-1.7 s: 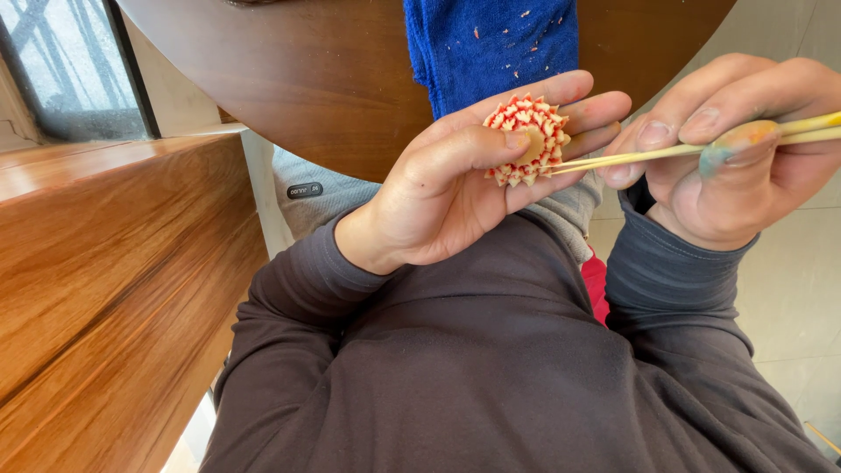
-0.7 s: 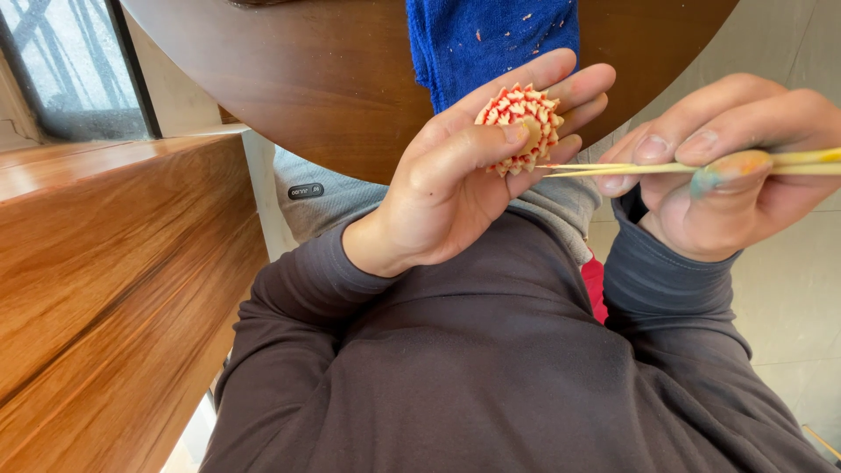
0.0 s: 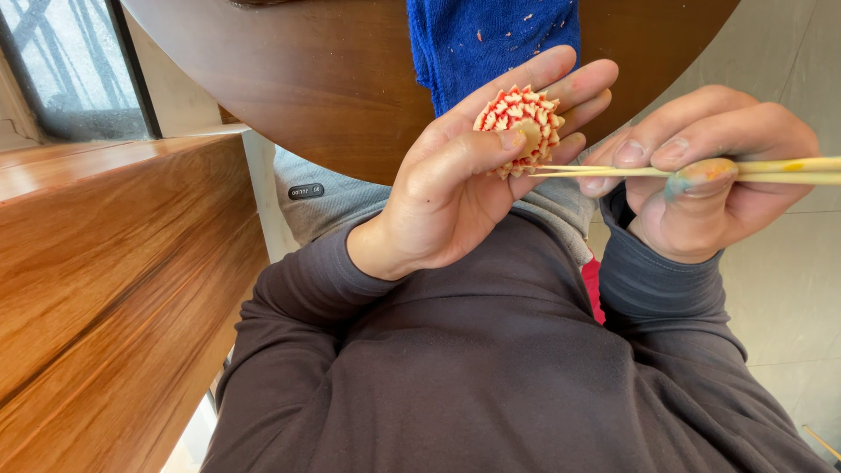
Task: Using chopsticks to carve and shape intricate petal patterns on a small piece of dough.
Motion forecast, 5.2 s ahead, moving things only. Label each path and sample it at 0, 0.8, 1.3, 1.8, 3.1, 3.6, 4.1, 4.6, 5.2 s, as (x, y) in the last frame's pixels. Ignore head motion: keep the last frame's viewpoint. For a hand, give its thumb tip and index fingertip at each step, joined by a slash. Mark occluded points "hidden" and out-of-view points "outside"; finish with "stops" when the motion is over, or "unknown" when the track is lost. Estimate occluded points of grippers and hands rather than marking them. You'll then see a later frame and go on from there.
red and cream dough flower: (520, 130) (517, 129) (519, 123) (521, 125) (525, 130) (528, 135) (527, 136) (533, 142) (534, 146)
pair of pointed wooden chopsticks: (690, 172) (656, 258) (640, 272) (634, 268) (670, 261) (687, 248) (684, 248) (711, 210) (728, 200)
left hand: (521, 138)/(568, 55) (500, 126)/(558, 45) (482, 111)/(552, 37) (483, 113)/(558, 37) (487, 120)/(568, 42) (489, 123)/(572, 49) (487, 125)/(573, 49) (492, 128)/(584, 60) (494, 128)/(591, 68)
right hand: (708, 170)/(666, 159) (627, 249)/(625, 233) (608, 276)/(606, 249) (594, 266)/(597, 245) (647, 262)/(641, 244) (682, 250)/(665, 233) (679, 257)/(663, 235) (731, 217)/(701, 202) (772, 213)/(720, 197)

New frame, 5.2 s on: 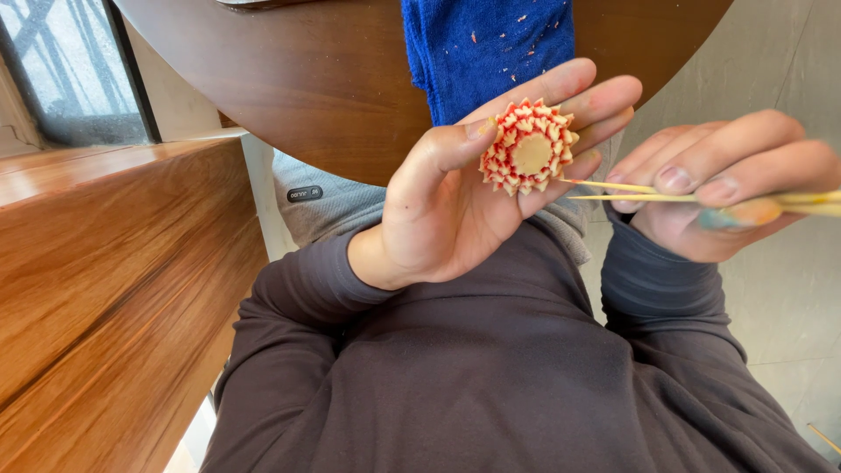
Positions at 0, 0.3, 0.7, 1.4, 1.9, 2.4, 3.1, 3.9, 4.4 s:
red and cream dough flower: (530, 147) (529, 151) (528, 153) (526, 154) (513, 138) (494, 132) (501, 142) (505, 156) (510, 159)
pair of pointed wooden chopsticks: (723, 198) (724, 164) (711, 163) (703, 163) (731, 160) (632, 248) (620, 239) (685, 203) (692, 208)
left hand: (489, 130)/(586, 69) (502, 117)/(593, 94) (501, 118)/(590, 98) (500, 123)/(587, 102) (487, 117)/(568, 70) (451, 139)/(520, 34) (460, 148)/(527, 47) (471, 152)/(554, 68) (473, 158)/(560, 77)
right hand: (767, 211)/(715, 195) (785, 164)/(726, 156) (763, 163)/(712, 151) (746, 164)/(695, 152) (790, 166)/(738, 149) (636, 257)/(622, 219) (628, 246)/(610, 209) (703, 207)/(658, 178) (696, 204)/(652, 181)

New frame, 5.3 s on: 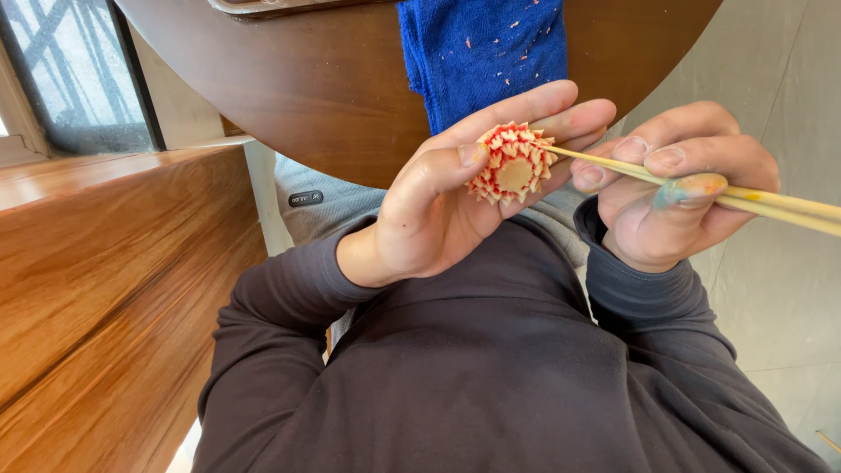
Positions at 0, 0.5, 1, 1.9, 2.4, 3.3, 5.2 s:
red and cream dough flower: (511, 164) (508, 165) (510, 167) (514, 173) (518, 184) (521, 194) hidden
pair of pointed wooden chopsticks: (696, 191) (685, 184) (687, 174) (688, 168) (669, 140) (657, 141) (728, 64)
left hand: (484, 155)/(565, 90) (482, 157)/(568, 94) (482, 137)/(570, 100) (487, 138)/(572, 117) (491, 128)/(576, 136) (499, 125)/(594, 153) unknown
right hand: (708, 182)/(656, 168) (688, 182)/(649, 162) (702, 177)/(655, 160) (719, 169)/(665, 155) (680, 131)/(636, 125) (667, 128)/(621, 131) (752, 25)/(699, 33)

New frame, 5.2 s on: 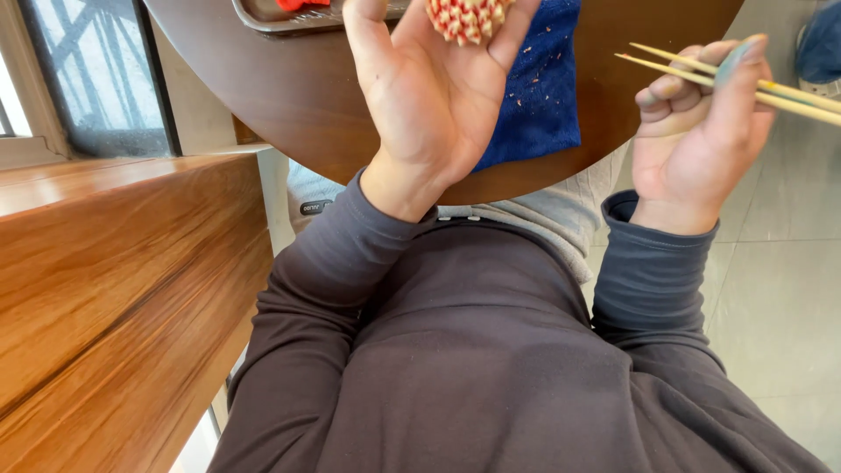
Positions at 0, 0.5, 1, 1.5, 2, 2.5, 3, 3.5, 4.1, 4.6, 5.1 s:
red and cream dough flower: hidden hidden hidden (415, 54) (424, 64) (410, 75) (415, 87) (415, 91) (419, 93) (426, 98) (456, 118)
pair of pointed wooden chopsticks: (736, 84) (704, 83) (697, 71) (655, 27) (617, 21) (632, 18) (649, 21) (628, 24) (627, 15) outside outside
right hand: (759, 47)/(708, 54) (713, 44)/(672, 59) (691, 36)/(653, 52) outside/(634, 15) outside/(604, 8) outside/(611, 10) outside/(638, 9) outside/(609, 15) outside unknown

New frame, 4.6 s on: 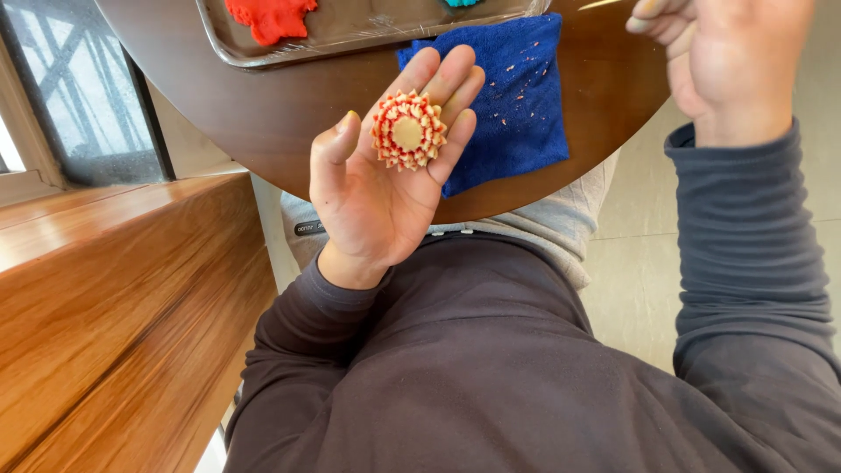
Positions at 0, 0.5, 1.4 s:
red and cream dough flower: (407, 130) (436, 155) (539, 197)
pair of pointed wooden chopsticks: outside outside (606, 69)
left hand: (355, 115)/(434, 54) (377, 136)/(478, 72) (503, 186)/(611, 85)

